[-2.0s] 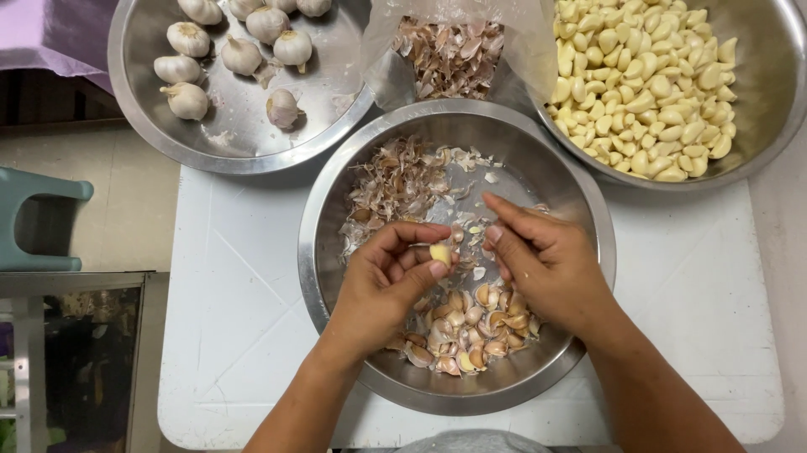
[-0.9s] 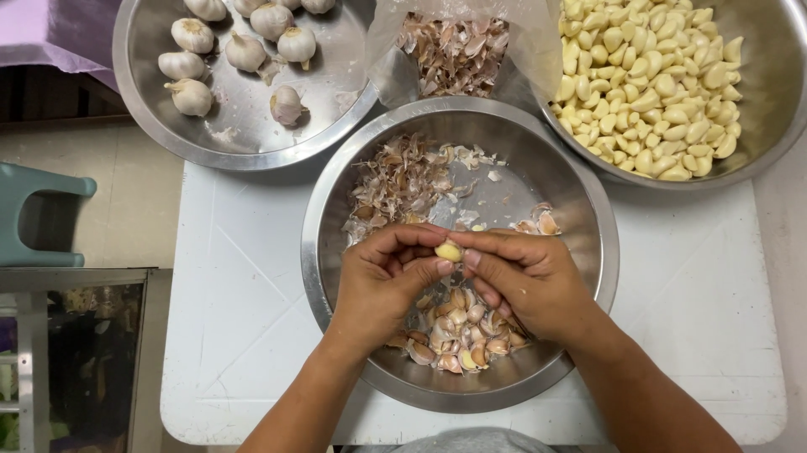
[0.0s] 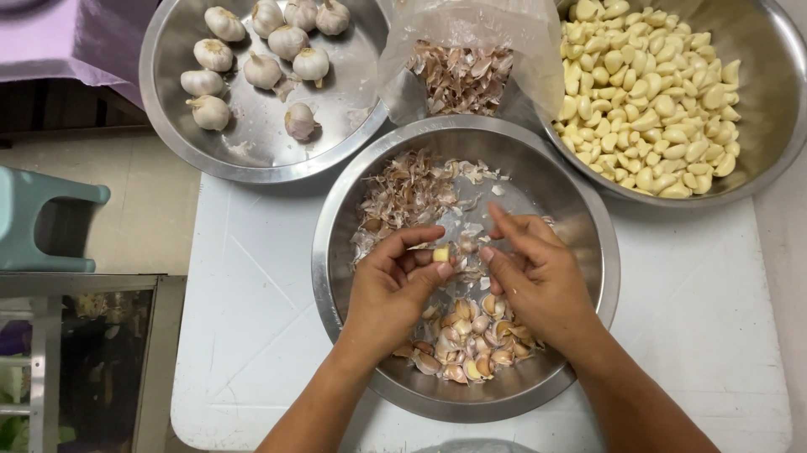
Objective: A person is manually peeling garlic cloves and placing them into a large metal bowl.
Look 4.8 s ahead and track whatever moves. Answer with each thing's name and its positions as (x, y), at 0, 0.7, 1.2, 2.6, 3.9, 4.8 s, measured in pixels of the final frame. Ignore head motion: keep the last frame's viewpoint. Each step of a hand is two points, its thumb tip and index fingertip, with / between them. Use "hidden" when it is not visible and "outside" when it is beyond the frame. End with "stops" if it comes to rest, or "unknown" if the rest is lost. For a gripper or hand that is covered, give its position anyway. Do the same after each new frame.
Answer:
garlic clove: (441, 254) (445, 259) (448, 256) (460, 258) (457, 252) hidden
small thin metal knife: hidden hidden hidden (517, 333) hidden (577, 331)
left hand: (448, 267)/(441, 233) (455, 275)/(444, 250) (451, 264)/(447, 245) (456, 267)/(455, 252) (452, 252)/(451, 241) (372, 223)/(392, 217)
right hand: (491, 254)/(493, 205) (488, 260)/(484, 235) (480, 268)/(466, 242) (481, 269)/(465, 245) (519, 265)/(501, 243) (554, 265)/(537, 244)

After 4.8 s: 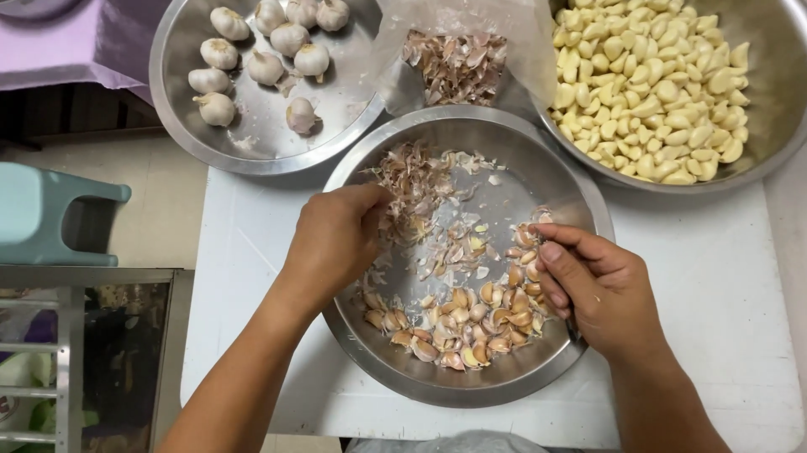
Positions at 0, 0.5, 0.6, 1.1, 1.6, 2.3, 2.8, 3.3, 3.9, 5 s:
garlic clove: hidden hidden hidden hidden (452, 242) (444, 236) (448, 236) (444, 232) (438, 229) (449, 233)
small thin metal knife: (570, 318) (564, 323) (563, 322) hidden hidden hidden hidden (511, 312) hidden hidden
left hand: (368, 213)/(388, 208) (463, 310)/(461, 308) (459, 310)/(465, 305) (456, 292)/(460, 277) (442, 247)/(447, 229) (448, 243)/(442, 223) (452, 245)/(447, 234) (444, 241)/(439, 227) (433, 234)/(433, 222) (440, 233)/(444, 220)
right hand: (547, 253)/(530, 232) (538, 254)/(520, 234) (539, 250)/(525, 234) (507, 254)/(492, 238) (472, 260)/(458, 237) (469, 256)/(455, 226) (474, 258)/(459, 229) (486, 232)/(473, 210) (479, 242)/(472, 217) (469, 250)/(460, 235)

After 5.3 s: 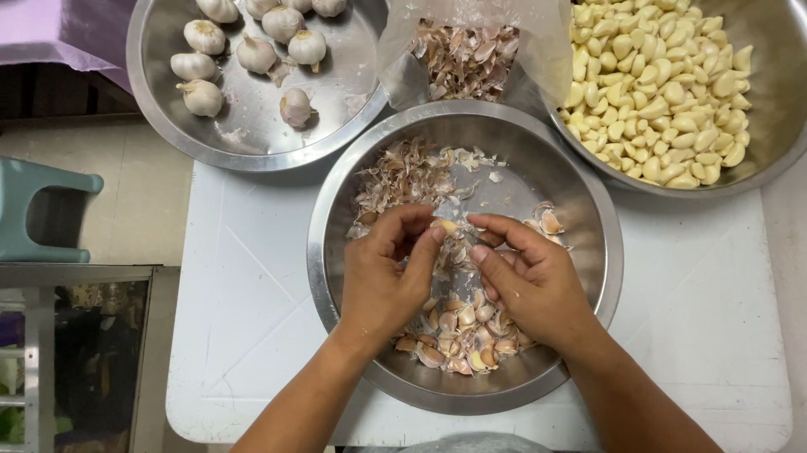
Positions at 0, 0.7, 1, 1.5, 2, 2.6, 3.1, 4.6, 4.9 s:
garlic clove: (445, 226) (453, 236) (455, 244) (455, 248) (454, 252) (445, 240) (445, 237) (449, 237) (453, 244)
left hand: (435, 230)/(432, 210) (452, 244)/(450, 221) (452, 250)/(452, 219) (434, 245)/(437, 229) (452, 251)/(445, 225) (446, 246)/(441, 229) (446, 244)/(439, 233) (445, 243)/(443, 230) (447, 247)/(449, 233)
right hand: (479, 251)/(469, 217) (482, 257)/(471, 231) (496, 242)/(485, 220) (492, 250)/(482, 227) (487, 254)/(477, 230) (484, 250)/(490, 220) (474, 264)/(462, 230) (475, 260)/(466, 225) (484, 260)/(470, 232)

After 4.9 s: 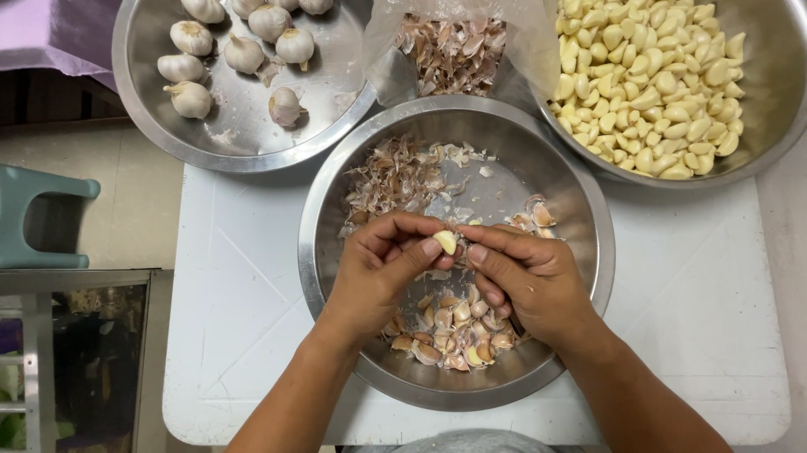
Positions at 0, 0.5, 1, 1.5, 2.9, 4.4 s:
left hand: (439, 244)/(441, 230) (452, 258)/(445, 222) (432, 235)/(437, 221) (429, 229)/(442, 222) (439, 241)/(446, 234) (445, 259)/(421, 193)
right hand: (477, 255)/(463, 228) (490, 246)/(482, 218) (481, 255)/(474, 210) (475, 263)/(464, 226) (469, 261)/(455, 229) (466, 260)/(452, 225)

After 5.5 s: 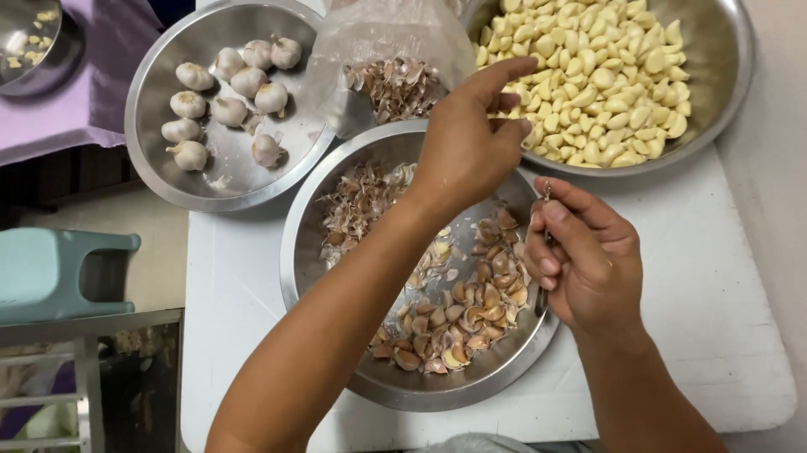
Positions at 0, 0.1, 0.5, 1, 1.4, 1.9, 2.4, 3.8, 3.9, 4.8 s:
garlic clove: hidden hidden hidden hidden hidden (409, 227) (427, 232) (416, 230) (416, 228) (410, 225)
small thin metal knife: (545, 258) (535, 260) (514, 268) (503, 287) (504, 293) (474, 266) (444, 240) (453, 293) (451, 292) (463, 312)
left hand: (524, 122)/(535, 62) (485, 132)/(494, 94) (436, 269)/(456, 269) (451, 314)/(464, 303) (460, 309)/(469, 294) (414, 231)/(408, 213) (427, 239)/(424, 228) (409, 237)/(407, 228) (406, 235)/(409, 226) (402, 229)/(402, 216)
right hand: (549, 211)/(542, 183) (536, 210)/(526, 185) (508, 220)/(499, 194) (488, 227)/(479, 206) (485, 231)/(478, 209) (462, 261)/(452, 233) (449, 254)/(439, 223) (436, 245)/(426, 222) stops

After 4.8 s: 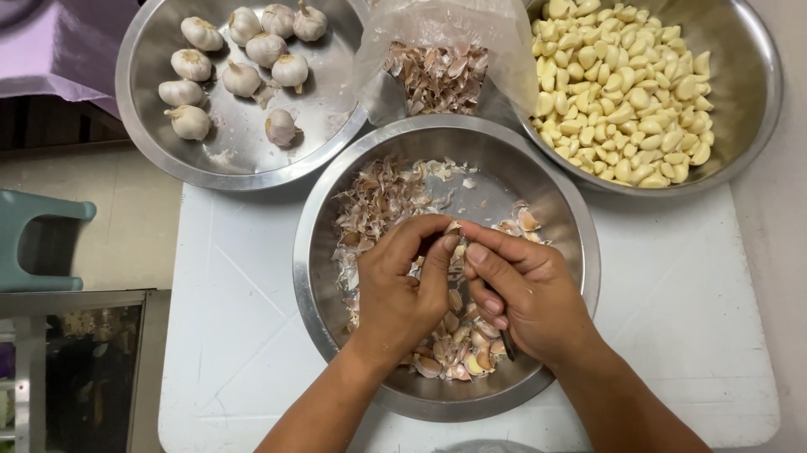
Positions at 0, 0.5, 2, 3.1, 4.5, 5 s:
garlic clove: (454, 229) (455, 230) (454, 235) (428, 222) (453, 241) (441, 227)
small thin metal knife: (501, 325) (508, 329) (508, 334) (513, 294) (506, 300) hidden
left hand: (451, 233)/(452, 219) (453, 236)/(456, 221) (456, 248)/(447, 223) (424, 223)/(423, 212) (444, 237)/(459, 228) (435, 227)/(443, 220)
right hand: (475, 252)/(460, 224) (477, 252)/(465, 225) (475, 253)/(466, 223) (509, 223)/(495, 201) (490, 231)/(480, 210) (483, 237)/(493, 219)

